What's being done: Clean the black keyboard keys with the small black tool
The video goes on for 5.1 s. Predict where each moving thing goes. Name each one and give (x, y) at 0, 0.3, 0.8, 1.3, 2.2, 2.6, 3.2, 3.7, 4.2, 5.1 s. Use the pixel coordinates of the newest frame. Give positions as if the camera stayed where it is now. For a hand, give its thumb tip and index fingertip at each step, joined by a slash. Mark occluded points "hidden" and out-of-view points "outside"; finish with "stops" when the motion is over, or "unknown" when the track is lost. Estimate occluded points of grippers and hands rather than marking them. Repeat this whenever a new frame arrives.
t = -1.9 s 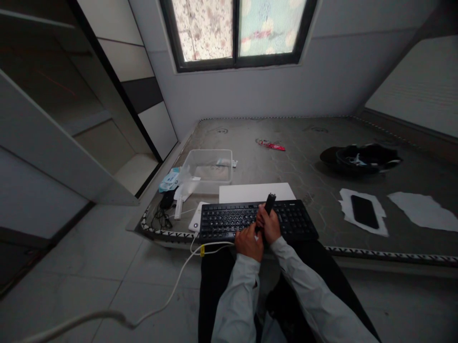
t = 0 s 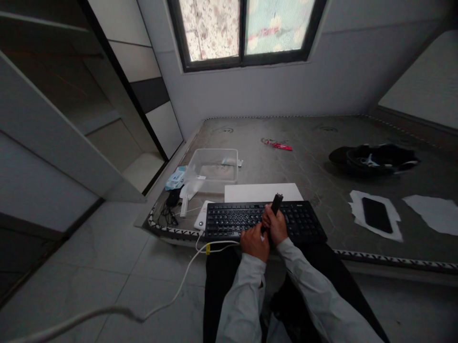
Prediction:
small black tool: (273, 211) (273, 210) (273, 211) (273, 210) (273, 208) (272, 208) (273, 209) (273, 208) (280, 210) (283, 213)
right hand: (266, 207)/(269, 212) (266, 207)/(268, 212) (266, 207)/(268, 212) (268, 206)/(270, 212) (267, 202)/(269, 210) (267, 205)/(269, 213) (267, 206)/(266, 214) (272, 204)/(272, 215) (279, 204)/(277, 216) (289, 205)/(284, 214)

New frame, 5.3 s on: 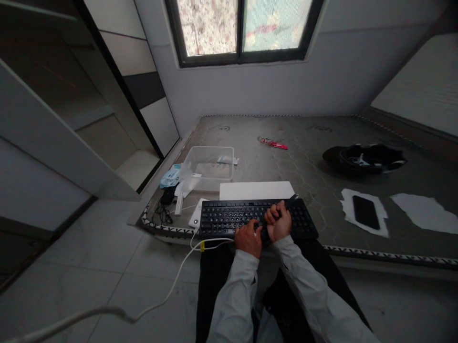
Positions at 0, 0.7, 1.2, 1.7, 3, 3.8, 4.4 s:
small black tool: (277, 212) (275, 227) (260, 240) (272, 239) (299, 245) (302, 232) (281, 231)
crumpled white wipe: hidden (252, 241) (254, 260) hidden (257, 252) (260, 250) (252, 215)
right hand: (284, 201)/(279, 210) (276, 234)/(273, 232) (270, 261)/(262, 242) (278, 246)/(275, 233) (328, 227)/(319, 227) (301, 225)/(296, 229) (283, 231)/(281, 225)

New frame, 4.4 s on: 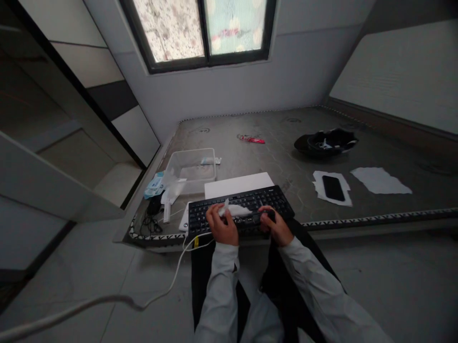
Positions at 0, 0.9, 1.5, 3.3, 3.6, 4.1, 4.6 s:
small black tool: (260, 217) (280, 220) (266, 213) (250, 212) (250, 209) (248, 211) (246, 209)
crumpled white wipe: (235, 209) (223, 207) stops
left hand: (228, 212)/(224, 205) (252, 264)/(256, 261) (251, 276)/(256, 277) (245, 269)/(251, 269) (247, 268)/(253, 267) (249, 267)/(255, 267) (241, 250)/(247, 247)
right hand: (262, 217)/(260, 213) (286, 205)/(273, 214) (268, 197)/(269, 211) (245, 200)/(248, 210) (243, 201)/(245, 211) (241, 202)/(243, 212) (240, 199)/(241, 209)

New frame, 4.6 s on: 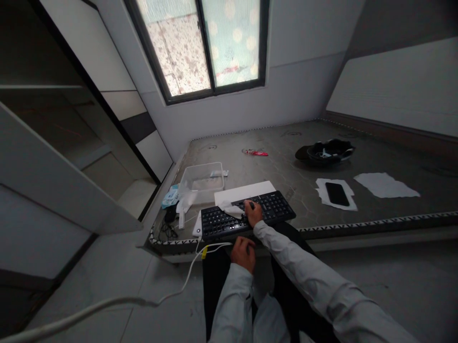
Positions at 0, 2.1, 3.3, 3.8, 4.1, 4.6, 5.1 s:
small black tool: (250, 210) (249, 208) (250, 208) (246, 205) (249, 203) (254, 200) (254, 215)
left hand: (249, 248)/(254, 245) (247, 232)/(250, 223) stops
right hand: (245, 201)/(246, 210) (243, 193)/(246, 199) (246, 195)/(247, 205) (241, 196)/(244, 202) unknown

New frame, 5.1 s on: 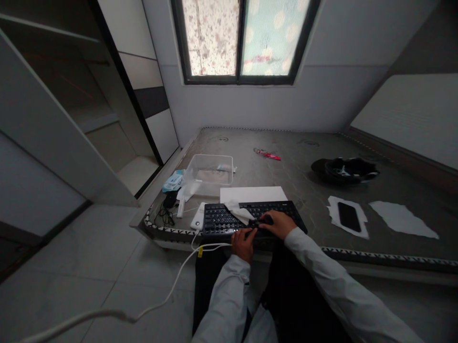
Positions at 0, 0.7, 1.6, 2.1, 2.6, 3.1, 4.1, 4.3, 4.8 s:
small black tool: (263, 221) (268, 231) (268, 235) (265, 229) (265, 228) (265, 230) (262, 229) stops
left hand: (251, 239)/(256, 229) (255, 236)/(256, 230) (264, 237)/(261, 232) (263, 233)/(258, 225) (260, 232)/(260, 226) (260, 233)/(260, 227) (256, 233)/(258, 233) stops
right hand: (261, 225)/(262, 219) (270, 229)/(269, 229) (272, 241)/(267, 234) (272, 234)/(267, 228) (269, 230)/(266, 224) (269, 231)/(265, 225) stops

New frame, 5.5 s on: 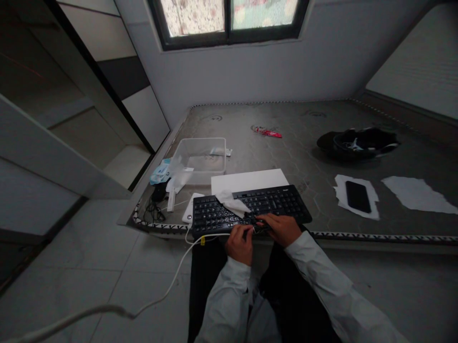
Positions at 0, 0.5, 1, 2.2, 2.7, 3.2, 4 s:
small black tool: (256, 224) (254, 222) (254, 223) (255, 225) (256, 226) (301, 220) (285, 212)
left hand: (251, 229)/(253, 229) (249, 230)/(252, 220) (251, 232)/(253, 220) (251, 232)/(247, 221) (252, 234)/(252, 223) (249, 235)/(250, 225) (237, 237)/(239, 230)
right hand: (266, 226)/(258, 219) (266, 227)/(257, 219) (266, 228)/(256, 220) (262, 227)/(257, 222) (263, 228)/(258, 222) (314, 211)/(298, 214) (271, 208)/(271, 206)

